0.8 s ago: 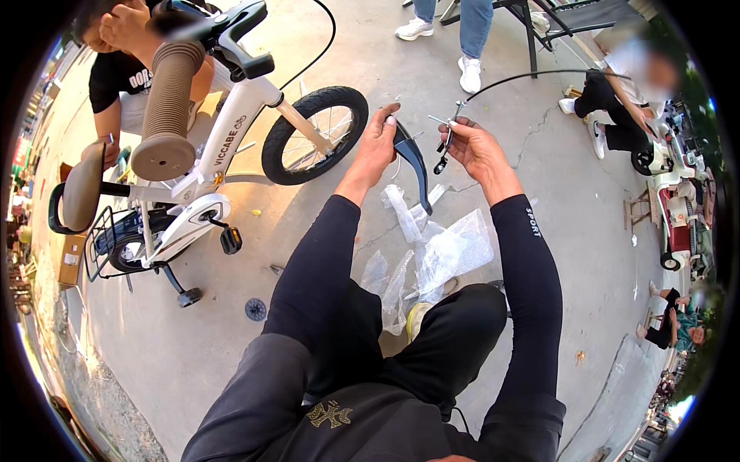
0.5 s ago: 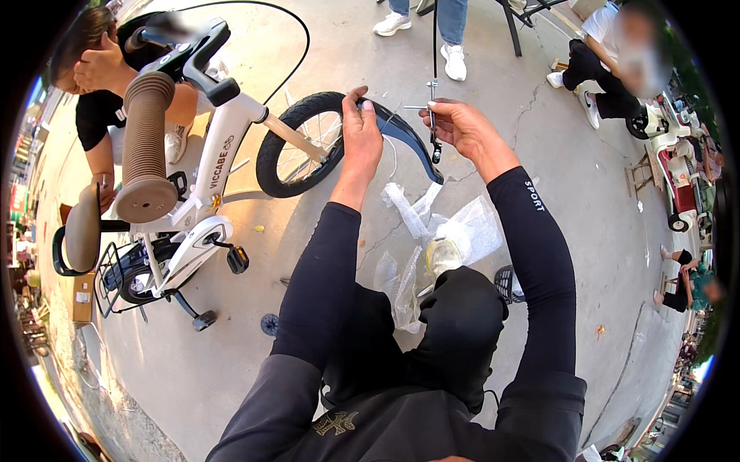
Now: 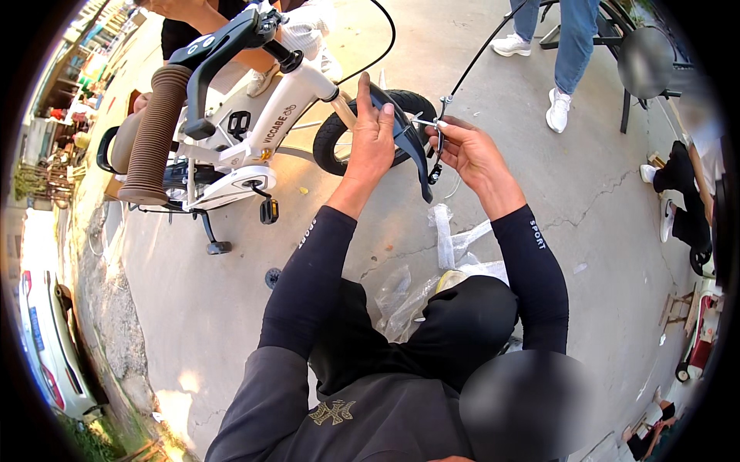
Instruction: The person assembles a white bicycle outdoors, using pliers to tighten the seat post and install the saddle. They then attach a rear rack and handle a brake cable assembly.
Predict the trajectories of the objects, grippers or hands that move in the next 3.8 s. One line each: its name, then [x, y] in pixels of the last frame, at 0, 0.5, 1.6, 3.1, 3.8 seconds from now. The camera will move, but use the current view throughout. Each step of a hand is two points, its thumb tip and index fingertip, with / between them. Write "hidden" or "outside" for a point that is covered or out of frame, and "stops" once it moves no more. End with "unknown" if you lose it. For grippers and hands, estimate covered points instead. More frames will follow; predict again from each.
black plastic bicycle fender: [405, 133] [394, 133] [381, 150] [382, 122] [366, 125]
brake caliper with black cable: [439, 137] [427, 127] [431, 109] [441, 100] [442, 106]
left hand: [391, 104]/[366, 75] [378, 116]/[373, 105] [371, 112]/[384, 116] [375, 154]/[347, 130] [363, 157]/[332, 140]
right hand: [444, 124]/[441, 120] [427, 112]/[421, 108] [429, 97]/[431, 87] [431, 88]/[434, 77] [434, 94]/[433, 82]

